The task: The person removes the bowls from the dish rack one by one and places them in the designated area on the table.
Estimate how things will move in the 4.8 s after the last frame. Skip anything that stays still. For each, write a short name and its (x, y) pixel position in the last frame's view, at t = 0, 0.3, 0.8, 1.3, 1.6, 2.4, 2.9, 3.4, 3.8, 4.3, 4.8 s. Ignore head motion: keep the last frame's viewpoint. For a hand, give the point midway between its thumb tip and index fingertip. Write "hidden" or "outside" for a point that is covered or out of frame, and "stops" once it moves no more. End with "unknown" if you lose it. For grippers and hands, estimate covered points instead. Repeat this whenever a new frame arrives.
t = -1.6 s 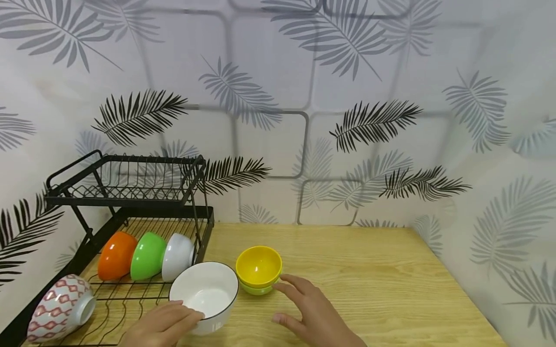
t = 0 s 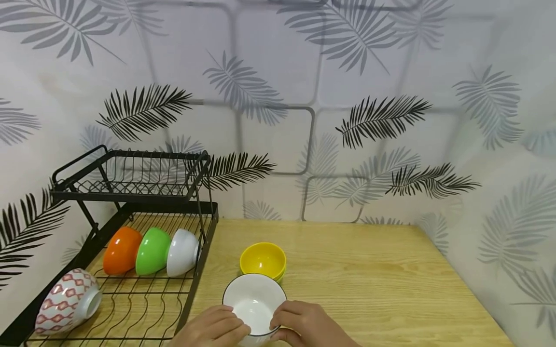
white bowl with black rim: (255, 307) (256, 308) (255, 307) (273, 288) (285, 280) (306, 265) (317, 262) (319, 263) stops
left hand: (256, 329) (256, 331) (256, 327) (231, 304) (212, 293) (181, 283) (158, 279) (139, 273) (132, 273) (121, 269) (108, 265)
right hand: (271, 321) (272, 322) (270, 324) (286, 306) (293, 298) (310, 283) (317, 277) (318, 275) (320, 276) stops

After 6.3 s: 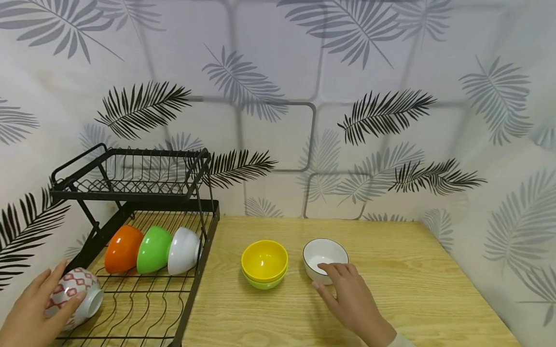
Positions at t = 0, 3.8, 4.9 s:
red and blue patterned bowl: (73, 299) hidden (135, 286)
right hand: (314, 267) (312, 275) (311, 279)

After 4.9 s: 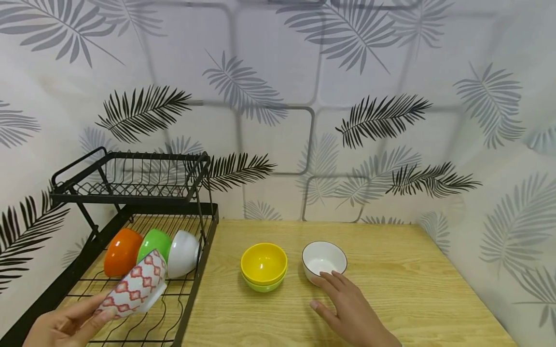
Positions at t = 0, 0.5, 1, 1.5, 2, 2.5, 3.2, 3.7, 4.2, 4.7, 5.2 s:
red and blue patterned bowl: (135, 288) (159, 290) (187, 292) (218, 294) (238, 296) (256, 299) (270, 304) (276, 306) (277, 310) (278, 307) (286, 299)

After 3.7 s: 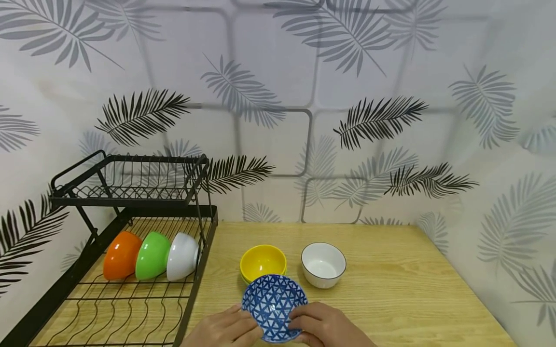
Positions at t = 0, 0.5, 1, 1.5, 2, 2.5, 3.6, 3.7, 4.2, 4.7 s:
red and blue patterned bowl: (275, 307) (276, 311) (277, 308) (285, 300) (315, 280) (335, 269) (375, 254) (376, 255) (378, 260) (377, 266)
left hand: (269, 328) (269, 330) (271, 328) (263, 312) (242, 295) (232, 290) (218, 290) (217, 290) (211, 288) (204, 287)
right hand: (290, 320) (290, 326) (291, 323) (299, 316) (322, 298) (340, 285) (369, 268) (369, 268) (370, 272) (370, 277)

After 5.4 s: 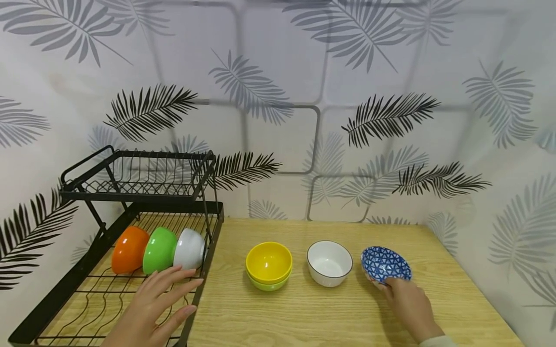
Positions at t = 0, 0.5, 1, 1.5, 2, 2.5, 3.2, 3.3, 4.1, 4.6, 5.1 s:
left hand: (210, 285) (214, 279) (209, 260) (198, 241) (191, 228) (191, 235) (192, 244) (193, 246) (191, 250) (190, 249) (185, 250)
right hand: (374, 280) (373, 272) (371, 271) (360, 277) (356, 279) (354, 280) stops

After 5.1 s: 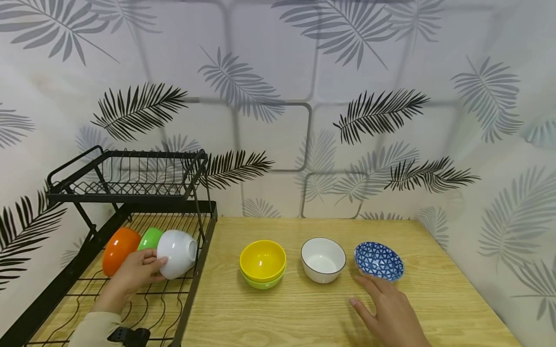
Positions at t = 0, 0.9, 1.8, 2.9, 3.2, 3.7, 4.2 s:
plain white bowl: (176, 254) (174, 247) (173, 249) (191, 258) (204, 264) (234, 278) (250, 286)
left hand: (178, 250) (177, 244) (175, 244) (188, 258) (199, 264) (225, 287) (239, 297)

